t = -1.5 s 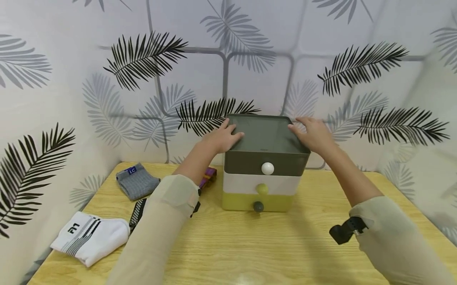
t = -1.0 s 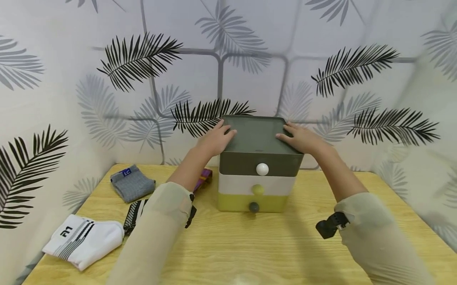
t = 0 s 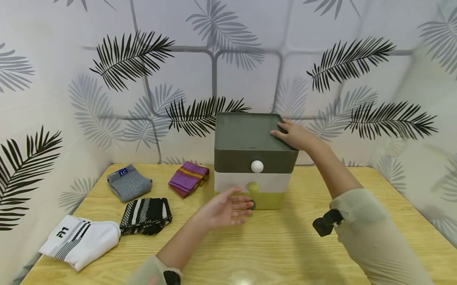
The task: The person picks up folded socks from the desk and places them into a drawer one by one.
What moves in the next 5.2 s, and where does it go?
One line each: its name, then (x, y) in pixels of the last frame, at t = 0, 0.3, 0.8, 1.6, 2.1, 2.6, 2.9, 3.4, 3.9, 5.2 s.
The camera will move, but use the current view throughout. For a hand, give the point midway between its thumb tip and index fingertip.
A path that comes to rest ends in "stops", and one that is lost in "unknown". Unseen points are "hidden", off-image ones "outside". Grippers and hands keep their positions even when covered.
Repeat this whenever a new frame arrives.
white drawer with yellow-green knob: (252, 183) (252, 183) (252, 184) (255, 198) (258, 210) (260, 221) (262, 226) stops
left hand: (247, 189) (259, 185) (264, 181) (269, 197) (273, 214) (277, 231) (280, 239) (279, 243) (278, 250) (182, 145)

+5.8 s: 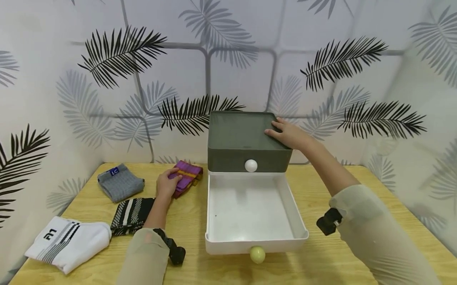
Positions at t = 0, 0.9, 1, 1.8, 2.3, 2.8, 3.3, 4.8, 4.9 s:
purple socks with orange stripe: (184, 177) (187, 188) (186, 189) (188, 194) (183, 186) (179, 177) (199, 182) (265, 209) (266, 208)
left hand: (185, 169) (192, 178) (191, 179) (191, 182) (184, 175) (180, 167) (196, 170) (259, 197) (260, 198)

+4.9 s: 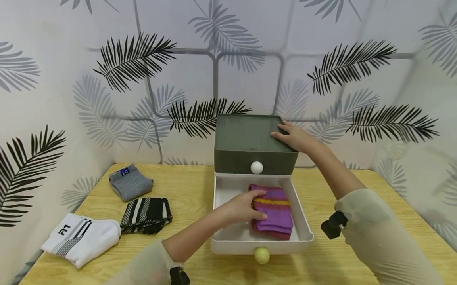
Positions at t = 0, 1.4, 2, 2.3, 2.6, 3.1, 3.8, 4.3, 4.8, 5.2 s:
black socks with white stripes: (146, 215) (146, 215) (146, 215) (145, 214) (147, 216) (163, 215) (167, 212) (169, 209) (172, 211) (177, 206)
left hand: (266, 200) (206, 175) (164, 197) (160, 205) (163, 204) (171, 202) (175, 204) (173, 202) (177, 200) (180, 198)

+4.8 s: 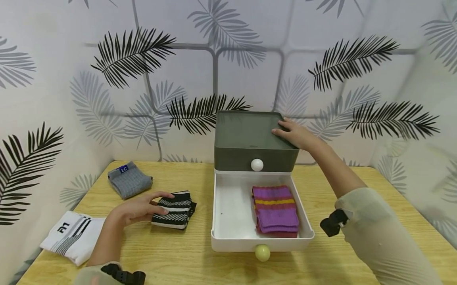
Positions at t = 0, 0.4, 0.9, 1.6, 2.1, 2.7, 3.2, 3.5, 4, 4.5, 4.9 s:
black socks with white stripes: (173, 210) (177, 206) (179, 198) (186, 187) (202, 189) (237, 198) (247, 206) (245, 209) (248, 210) (242, 207) (242, 207)
left hand: (177, 198) (180, 196) (179, 187) (185, 177) (199, 179) (233, 186) (245, 197) (242, 203) (254, 202) (277, 260) (276, 258)

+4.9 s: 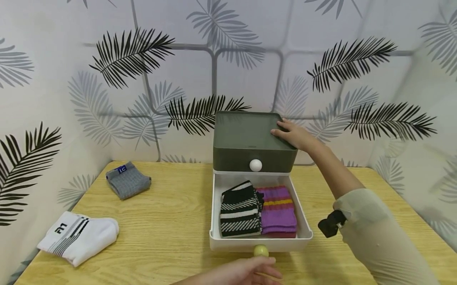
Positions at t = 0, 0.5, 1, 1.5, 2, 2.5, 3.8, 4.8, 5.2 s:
white drawer with yellow-green knob: (258, 226) (259, 226) (260, 223) (258, 216) (257, 210) (257, 210) (258, 210) (257, 210) (256, 204)
black socks with white stripes: (241, 210) (241, 210) (241, 210) (241, 210) (241, 210) (241, 210) (246, 190) (242, 186) (242, 186)
left hand: (275, 258) (278, 242) (277, 237) (277, 226) (274, 216) (274, 218) (258, 191) (268, 217) (267, 209)

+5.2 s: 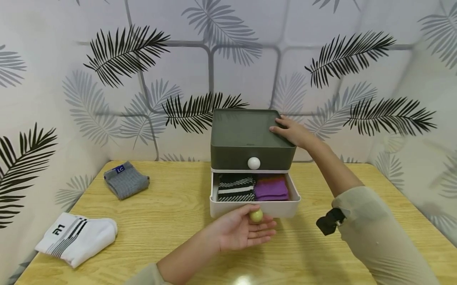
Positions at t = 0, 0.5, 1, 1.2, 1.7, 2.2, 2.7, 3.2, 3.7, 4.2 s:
white drawer with yellow-green knob: (254, 202) (253, 192) (252, 187) (250, 184) (250, 179) stops
yellow-green drawer with dark knob: hidden hidden hidden hidden (259, 196) (259, 196) (247, 197) (248, 201) (249, 208) (249, 217)
left hand: (265, 207) (261, 192) (260, 186) (259, 183) (258, 179) (260, 195) (254, 195) (255, 197) (257, 207) (257, 221)

